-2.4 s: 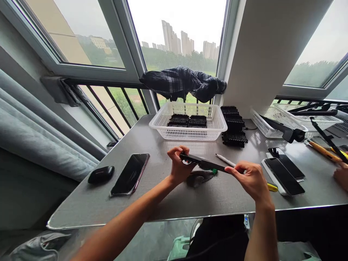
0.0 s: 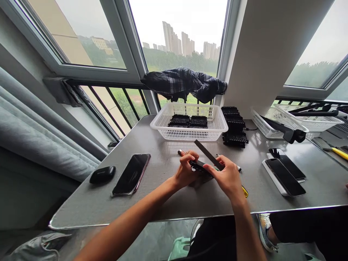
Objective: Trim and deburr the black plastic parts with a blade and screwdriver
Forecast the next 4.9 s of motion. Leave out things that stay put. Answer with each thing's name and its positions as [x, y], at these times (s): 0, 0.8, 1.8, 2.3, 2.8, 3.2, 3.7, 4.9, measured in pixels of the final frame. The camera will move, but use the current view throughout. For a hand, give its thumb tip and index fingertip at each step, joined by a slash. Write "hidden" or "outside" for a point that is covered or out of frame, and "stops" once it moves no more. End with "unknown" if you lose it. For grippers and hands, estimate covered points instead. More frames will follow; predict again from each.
black ridged plastic part: [201, 166] [210, 154] [207, 163] [206, 163] [207, 162] [207, 162] [206, 160] [201, 153]
metal file with yellow and black handle: [220, 167] [234, 164] [231, 172] [231, 170] [236, 172] [237, 172] [239, 171] [221, 165]
left hand: [203, 166]/[192, 163] [207, 166]/[197, 140] [200, 162]/[201, 160] [200, 161]/[201, 160] [200, 162]/[201, 159] [201, 162]/[201, 159] [202, 162]/[200, 159] [196, 150]/[199, 148]
right hand: [207, 165]/[214, 167] [220, 158]/[222, 154] [218, 167]/[227, 177] [221, 167]/[229, 176] [223, 167]/[231, 178] [224, 167]/[231, 178] [228, 165]/[236, 178] [208, 162]/[211, 163]

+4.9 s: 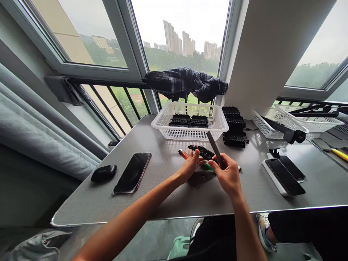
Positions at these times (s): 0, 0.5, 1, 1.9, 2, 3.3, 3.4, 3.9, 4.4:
black ridged plastic part: [202, 152] [191, 150] [187, 148] [187, 147] [188, 147] [192, 154] [190, 152] [195, 155] [193, 153]
metal file with yellow and black handle: [222, 164] [226, 161] [224, 169] [227, 172] stops
gray abrasive cloth: [201, 178] [201, 178] [201, 178] [195, 176] [195, 177] [203, 151] [204, 157] [207, 145] [214, 145]
left hand: [197, 149]/[200, 147] [180, 142]/[188, 138] [175, 142]/[186, 137] [176, 141]/[189, 140] [177, 141]/[190, 141] [180, 142]/[197, 141] [179, 141]/[197, 141] [182, 142]/[199, 141] [181, 141]/[199, 142]
right hand: [209, 162]/[212, 163] [218, 155]/[221, 153] [215, 161]/[215, 161] [198, 181]/[193, 175] [200, 178]/[195, 175] [204, 162]/[196, 153] [206, 165]/[197, 161] [209, 158]/[202, 147] [218, 154]/[214, 141]

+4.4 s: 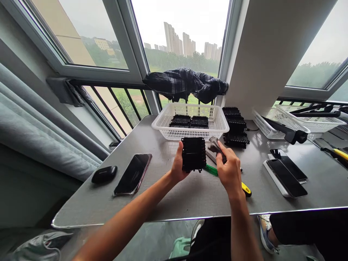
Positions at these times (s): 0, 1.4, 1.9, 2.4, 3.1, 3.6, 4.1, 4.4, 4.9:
black ridged plastic part: [194, 154] [196, 156] [194, 155] [190, 152] [198, 159] [191, 153] [194, 155] [200, 161] [192, 153]
gray abrasive cloth: [215, 146] [214, 141] [200, 150] [196, 158] [203, 146] [196, 157] [200, 153] [200, 148] [190, 164]
left hand: [182, 142]/[200, 143] [185, 144]/[203, 146] [185, 144]/[200, 146] [180, 140]/[195, 141] [192, 148]/[206, 151] [181, 142]/[196, 145] [184, 143]/[202, 146] [192, 148]/[207, 150] [181, 141]/[197, 139]
right hand: [218, 155]/[215, 142] [217, 154]/[214, 142] [200, 164]/[197, 153] [196, 172]/[193, 171] [203, 162]/[200, 149] [195, 172]/[191, 165] [207, 162]/[200, 159] [200, 164]/[196, 151] [193, 175]/[187, 174]

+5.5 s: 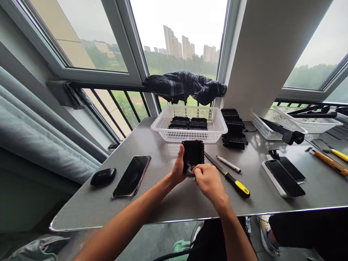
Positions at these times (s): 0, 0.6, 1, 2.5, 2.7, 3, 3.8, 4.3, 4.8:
black ridged plastic part: [193, 156] [199, 160] [191, 153] [196, 161] [195, 160] [194, 159] [196, 159] [199, 162] [197, 167]
gray abrasive cloth: [191, 171] [193, 154] [187, 165] [192, 150] [184, 164] [193, 150] [190, 159] [202, 154] [206, 155]
left hand: [183, 144]/[197, 141] [187, 146]/[201, 143] [178, 142]/[193, 138] [191, 151]/[199, 156] unknown
right hand: [198, 169]/[192, 175] [193, 164]/[187, 150] [196, 171]/[185, 173] [196, 168]/[191, 151] [192, 177]/[182, 170] [198, 166]/[191, 153] [194, 169]/[187, 159] [204, 158]/[202, 158] [210, 154]/[210, 157]

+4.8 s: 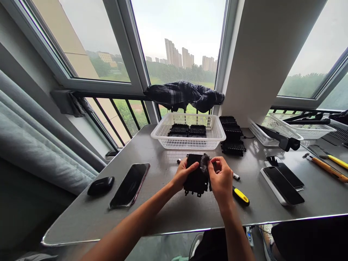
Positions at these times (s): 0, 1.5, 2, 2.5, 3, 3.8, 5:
black ridged plastic part: [197, 175] [195, 173] [196, 173] [191, 167] [194, 168] [198, 176] [192, 168]
gray abrasive cloth: [205, 163] [201, 170] [206, 166] [202, 169] [207, 166] [205, 157] [194, 172]
left hand: [199, 164]/[198, 162] [197, 160]/[196, 161] [199, 161]/[197, 161] [193, 155]/[193, 156] [194, 156]/[195, 156] [201, 163]/[200, 161] [190, 154]/[192, 156]
right hand: [209, 162]/[209, 164] [207, 165]/[201, 161] [211, 164]/[206, 161] [207, 174]/[200, 163] [213, 168]/[207, 155] [210, 164]/[206, 156] [200, 174]/[193, 172]

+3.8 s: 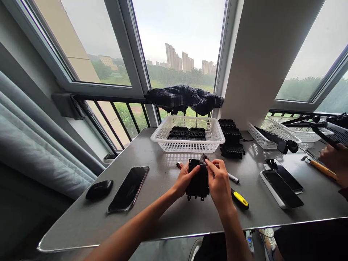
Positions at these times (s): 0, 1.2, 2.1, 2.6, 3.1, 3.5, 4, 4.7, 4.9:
black ridged plastic part: [198, 179] [192, 171] [189, 168] [192, 170] [198, 180] [190, 169] [197, 180] [189, 167] [196, 174]
gray abrasive cloth: [204, 160] [193, 175] [200, 171] [196, 173] [206, 160] [194, 185] [204, 166] [195, 174] [207, 165]
left hand: [200, 166]/[199, 164] [190, 157]/[191, 160] [187, 154]/[190, 156] [191, 157]/[192, 158] [198, 163]/[199, 164] [185, 154]/[189, 156] [195, 162]/[197, 168] [181, 153]/[186, 155] [188, 156]/[194, 160]
right hand: [210, 167]/[205, 159] [200, 178]/[192, 175] [204, 174]/[198, 172] [201, 178]/[194, 175] [210, 167]/[205, 159] [199, 185]/[190, 184] [207, 168]/[201, 162] [198, 179]/[190, 176] [208, 167]/[204, 160]

